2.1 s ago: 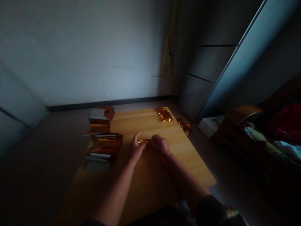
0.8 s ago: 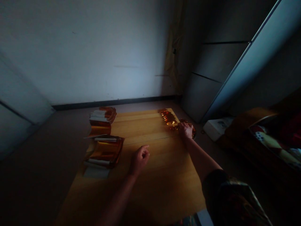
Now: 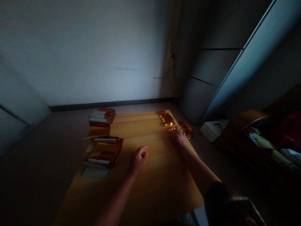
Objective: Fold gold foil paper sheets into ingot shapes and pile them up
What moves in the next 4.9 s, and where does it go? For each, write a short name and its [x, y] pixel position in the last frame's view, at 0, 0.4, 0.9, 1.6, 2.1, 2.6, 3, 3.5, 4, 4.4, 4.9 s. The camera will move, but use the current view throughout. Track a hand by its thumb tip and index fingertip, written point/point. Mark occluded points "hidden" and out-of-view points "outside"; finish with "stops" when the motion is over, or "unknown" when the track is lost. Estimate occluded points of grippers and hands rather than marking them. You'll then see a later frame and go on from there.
gold foil sheet with white back: hidden hidden hidden hidden [111, 152] [105, 145] [131, 145] [143, 161] [142, 161] [143, 163] [142, 154]
left hand: [146, 154]/[148, 148] [146, 153]/[148, 148] [127, 148]/[128, 148] [115, 156]/[111, 160] [108, 152]/[109, 155] [99, 142]/[102, 140] [121, 145]/[122, 145] [135, 170]/[139, 157] [130, 176]/[140, 165] [134, 177]/[140, 169] [136, 155]/[137, 158]
right hand: [170, 134]/[170, 133] [170, 133]/[170, 131] [168, 143]/[167, 146] [151, 146]/[152, 150] [151, 146]/[152, 150] [151, 146]/[152, 151] [142, 148]/[136, 149] [146, 148]/[144, 144] [142, 151]/[140, 149] [140, 154]/[137, 152] [150, 144]/[144, 147]

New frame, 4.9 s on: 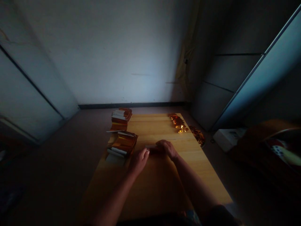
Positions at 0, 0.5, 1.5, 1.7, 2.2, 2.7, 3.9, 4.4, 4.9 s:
left hand: [148, 151]/[149, 154] [149, 149]/[148, 148] [149, 151]/[148, 146] [149, 151]/[149, 149] [150, 150]/[150, 149] [151, 150]/[149, 149] [150, 157]/[151, 148] [145, 156]/[150, 148] [150, 158]/[150, 147]
right hand: [161, 143]/[156, 145] [158, 150]/[155, 146] [158, 148]/[157, 149] [158, 147]/[158, 148] [160, 147]/[158, 148] [160, 147]/[158, 148] [157, 155]/[157, 154] [163, 155]/[159, 156] [158, 157]/[158, 156]

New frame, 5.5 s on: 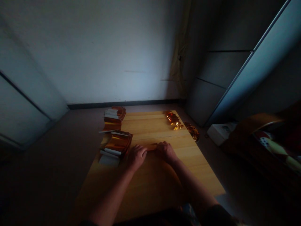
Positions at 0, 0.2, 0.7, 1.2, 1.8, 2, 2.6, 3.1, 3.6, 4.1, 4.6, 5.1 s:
left hand: [146, 151]/[147, 150] [144, 149]/[147, 147] [144, 148]/[145, 143] [144, 148]/[144, 143] [144, 147]/[145, 146] [143, 147]/[145, 148] [145, 148]/[144, 148] [143, 148]/[145, 148] [143, 149]/[146, 147] [143, 150]/[145, 144] [145, 151]/[146, 154] [144, 153]/[147, 154]
right hand: [156, 150]/[156, 152] [157, 147]/[155, 146] [157, 144]/[157, 143] [157, 145]/[156, 143] [157, 145]/[157, 144] [155, 145]/[154, 146] [150, 148]/[154, 146] [159, 148]/[156, 146] [159, 144]/[159, 141] [158, 147]/[156, 145] [160, 148]/[157, 143] [157, 150]/[155, 150]

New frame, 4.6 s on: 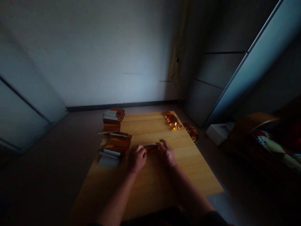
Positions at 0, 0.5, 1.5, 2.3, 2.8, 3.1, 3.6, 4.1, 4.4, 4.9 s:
left hand: [145, 152]/[146, 154] [144, 154]/[147, 155] [144, 149]/[143, 151] stops
right hand: [160, 148]/[156, 143] [157, 151]/[154, 150] [157, 146]/[158, 147] [156, 145]/[157, 143] [155, 146]/[155, 146] [149, 150]/[154, 145] [156, 149]/[155, 147] [165, 145]/[163, 146] [149, 153]/[145, 154] [150, 149]/[152, 147]

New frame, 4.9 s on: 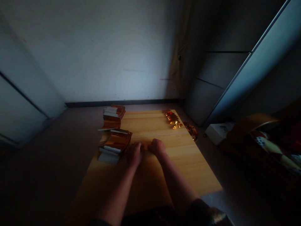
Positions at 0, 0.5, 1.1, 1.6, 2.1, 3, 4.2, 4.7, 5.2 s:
gold foil sheet with white back: [146, 146] [147, 145] [149, 144] [149, 145] [149, 146] [150, 147] [149, 148] [151, 150] [152, 151]
left hand: [141, 147]/[142, 147] [142, 146]/[142, 146] [142, 148]/[141, 140] [141, 146]/[142, 142] [139, 151]/[143, 149] [144, 151]/[145, 150] [144, 153]/[146, 150] [145, 153]/[149, 150] [146, 155]/[151, 150]
right hand: [150, 147]/[152, 145] [151, 146]/[153, 143] [156, 149]/[156, 144] [159, 149]/[155, 148] [159, 151]/[155, 150] [155, 146]/[155, 140] [153, 148]/[156, 140] [158, 147]/[156, 143] [155, 143]/[154, 139]

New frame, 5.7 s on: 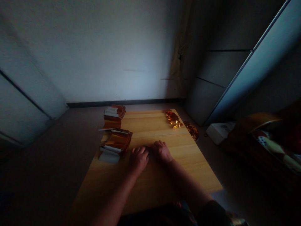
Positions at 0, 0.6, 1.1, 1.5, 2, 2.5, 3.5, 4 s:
right hand: [152, 149]/[150, 148] [151, 150]/[151, 151] [152, 151]/[152, 151] [159, 155]/[157, 151] [160, 156]/[157, 153] [159, 156]/[156, 152] [156, 155]/[157, 154] [156, 154]/[156, 155]

